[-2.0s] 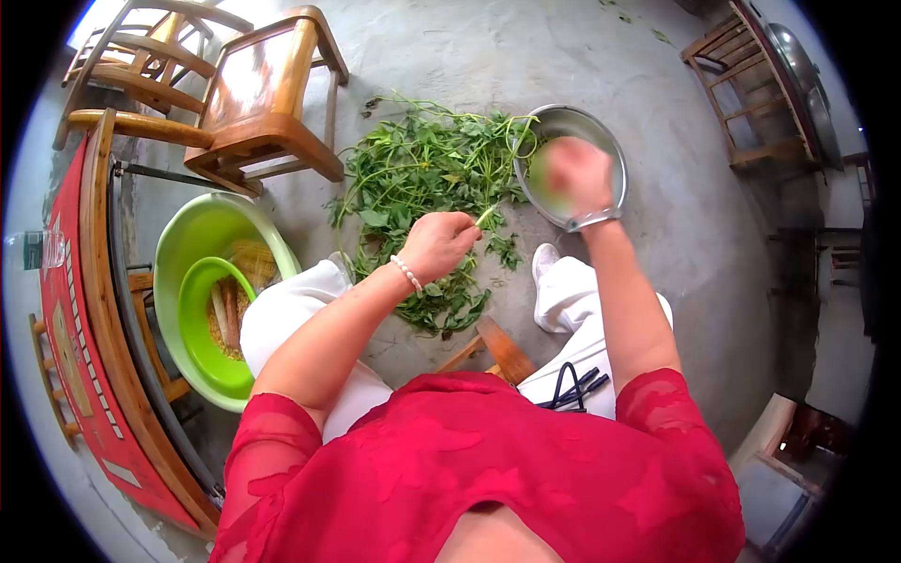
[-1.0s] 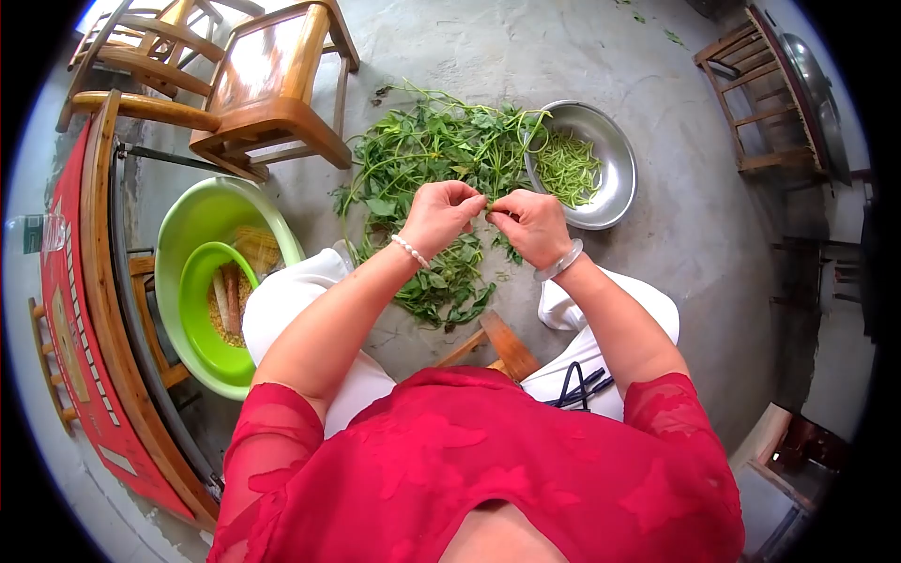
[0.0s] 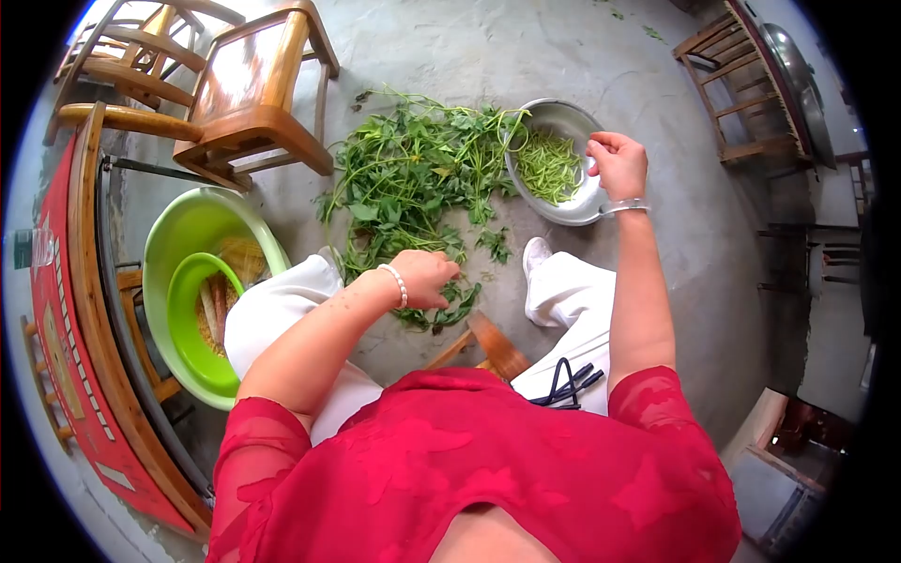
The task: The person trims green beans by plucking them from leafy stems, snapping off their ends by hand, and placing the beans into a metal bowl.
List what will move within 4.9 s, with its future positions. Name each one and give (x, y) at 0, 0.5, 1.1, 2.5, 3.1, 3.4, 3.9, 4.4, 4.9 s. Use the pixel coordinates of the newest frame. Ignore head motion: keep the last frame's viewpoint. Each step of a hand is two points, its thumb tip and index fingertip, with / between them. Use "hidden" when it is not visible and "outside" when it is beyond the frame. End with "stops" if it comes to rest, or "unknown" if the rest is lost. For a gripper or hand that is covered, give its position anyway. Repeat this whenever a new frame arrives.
long green stem: hidden hidden hidden (477, 210) (471, 218) (471, 221) (471, 229) (477, 215) (489, 210)
left hand: (444, 296)/(440, 286) (394, 248)/(388, 249) (327, 194)/(319, 195) (437, 233)/(438, 223) (457, 225)/(458, 217) (460, 226)/(463, 219) (461, 231)/(462, 227) (471, 214)/(473, 217) (465, 235)/(460, 233)
right hand: (592, 143)/(592, 138) (513, 190)/(512, 186) (432, 249)/(427, 248) (513, 224)/(505, 215) (486, 220)/(482, 213) (481, 229)/(482, 225) (478, 233)/(480, 233) (485, 217)/(483, 212) (511, 176)/(506, 177)

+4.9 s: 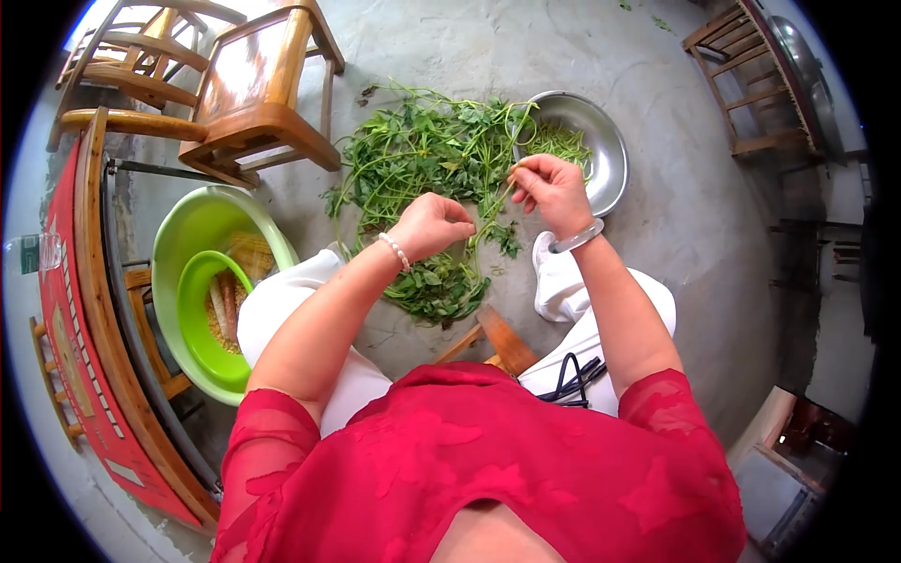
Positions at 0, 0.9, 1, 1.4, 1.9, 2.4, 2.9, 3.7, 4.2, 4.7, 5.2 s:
long green stem: (496, 205) (629, 135) (643, 130) (508, 184) (492, 210) (493, 200) (498, 212) (490, 204) (483, 200) (482, 201) (507, 193)
left hand: (471, 231)/(466, 229) (375, 249)/(372, 247) (384, 245)/(389, 245) (484, 208)/(482, 198) (466, 226)/(462, 223) (478, 218)/(475, 213) (484, 231)/(479, 228) (479, 214)/(477, 207) (479, 195)/(479, 196) (478, 202)/(478, 205) (479, 195)/(477, 200)
right hand: (517, 171)/(512, 172) (702, 135)/(698, 132) (693, 131)/(687, 128) (538, 144)/(529, 147) (510, 205)/(506, 194) (505, 190)/(504, 197) (562, 140)/(560, 142) (496, 201)/(494, 198) (490, 207)/(488, 201) (491, 202)/(487, 194) (523, 166)/(518, 161)

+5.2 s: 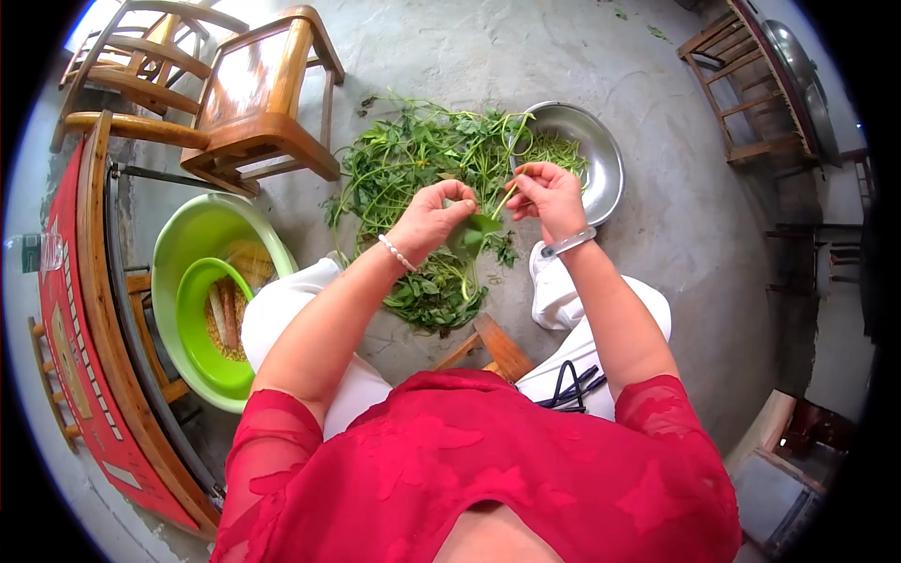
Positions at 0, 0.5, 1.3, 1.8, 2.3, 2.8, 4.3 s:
long green stem: (503, 203) (561, 167) (501, 197) (486, 214) (504, 202) (484, 205) (504, 193)
left hand: (476, 204)/(474, 209) (432, 248)/(429, 246) (465, 224)/(463, 218) (462, 226)/(459, 220) (474, 236)/(469, 230) (470, 219)/(465, 217) (453, 213)/(449, 208)
right hand: (519, 176)/(514, 171) (622, 129)/(619, 125) (536, 164)/(536, 145) (507, 215)/(507, 210) (532, 164)/(530, 167) (551, 162)/(552, 160) (549, 154)/(542, 155)

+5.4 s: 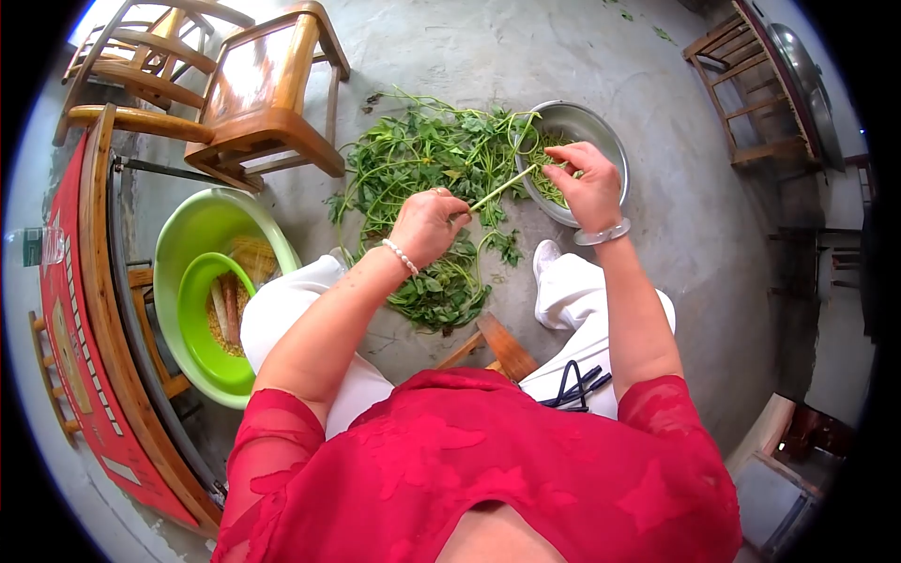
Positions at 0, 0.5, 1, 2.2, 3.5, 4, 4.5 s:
long green stem: (503, 187) (491, 197) (518, 194) (492, 199) (551, 164) (494, 202) (482, 226)
handful of leaf scraps: hidden hidden hidden hidden (436, 210) (450, 244) (451, 244)
left hand: (466, 220)/(467, 211) (467, 222)/(468, 213) (482, 235)/(482, 226) (482, 198)/(482, 188) (441, 187)/(441, 192) (480, 213)/(479, 217) (470, 223)/(466, 218)
right hand: (551, 168)/(551, 152) (513, 197)/(513, 199) (551, 155)/(549, 157) (500, 208)/(498, 200) (561, 154)/(560, 155) (510, 194)/(508, 190) (494, 236)/(498, 233)

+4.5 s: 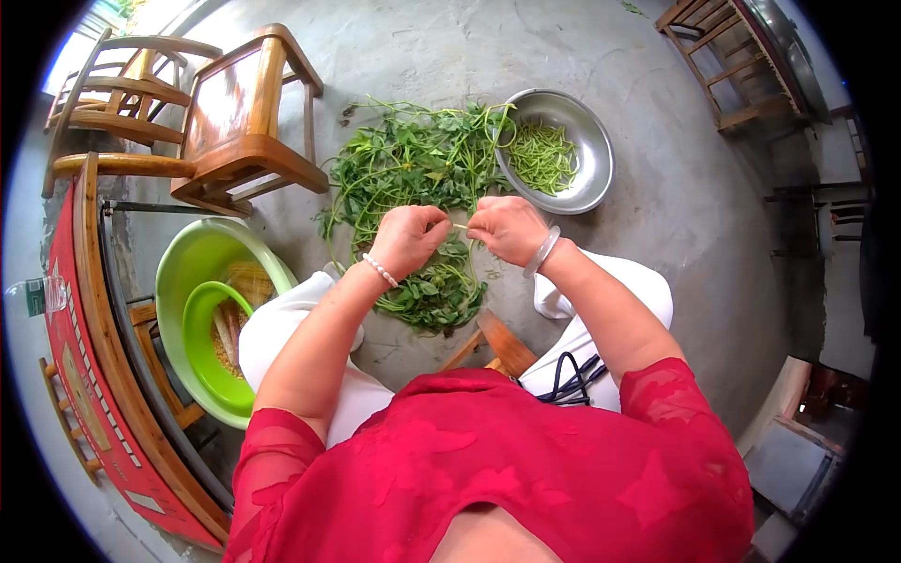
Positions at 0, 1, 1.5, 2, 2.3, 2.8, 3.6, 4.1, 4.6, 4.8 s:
long green stem: (459, 227) (474, 203) (459, 192) (468, 200) (466, 204) (467, 209) (541, 147) (482, 194) hidden hidden
handful of leaf scraps: (429, 248) (432, 248) (438, 238) hidden hidden hidden hidden hidden (438, 215) (391, 209)
left hand: (447, 225)/(443, 221) (451, 218)/(452, 226) (450, 197)/(454, 200) (458, 204)/(452, 178) (462, 206)/(460, 188) (463, 210)/(461, 208) (459, 209)/(455, 209) (472, 212)/(472, 213) (446, 205)/(448, 204) (393, 185)/(398, 182)
right hand: (471, 235)/(476, 232) (505, 169)/(500, 164) (491, 185)/(491, 188) (475, 204)/(474, 203) (469, 212)/(468, 211) (472, 212)/(472, 212) (546, 142)/(545, 142) (500, 173)/(497, 173) (586, 125)/(582, 120) (555, 139)/(551, 135)

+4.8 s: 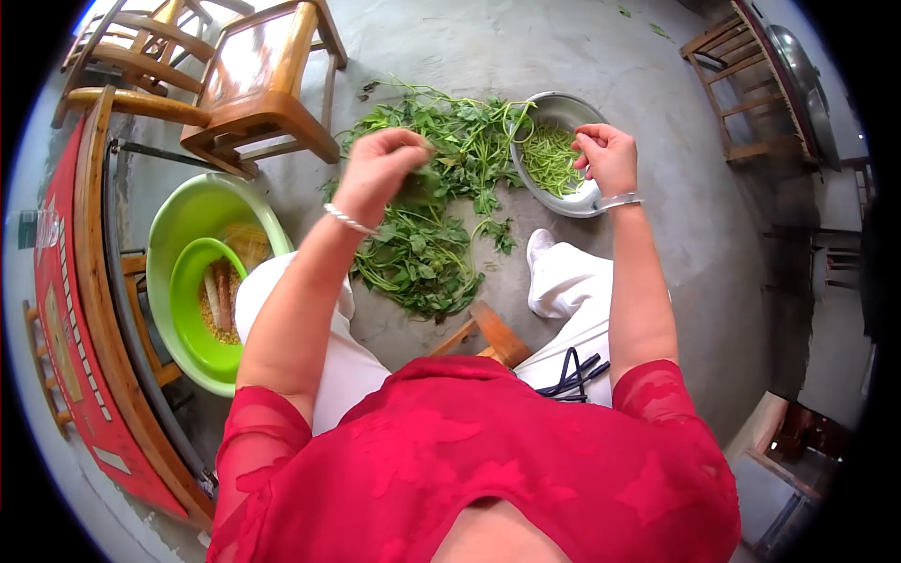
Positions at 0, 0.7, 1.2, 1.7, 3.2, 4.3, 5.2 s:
handful of leaf scraps: (417, 175) (279, 441) hidden hidden hidden hidden hidden
leafy green stalk: hidden hidden hidden hidden (417, 206) (467, 167) (470, 173)
left hand: (423, 151)/(428, 149) (271, 440)/(265, 433) (293, 488)/(286, 485) (255, 429)/(255, 441) (355, 199)/(350, 193) (430, 186)/(426, 193) (456, 197)/(452, 193)
right hand: (580, 136)/(576, 132) (546, 165)/(542, 163) (535, 176)/(533, 171) (539, 208)/(537, 205) (449, 211)/(442, 207) (523, 156)/(524, 132) (478, 197)/(479, 199)

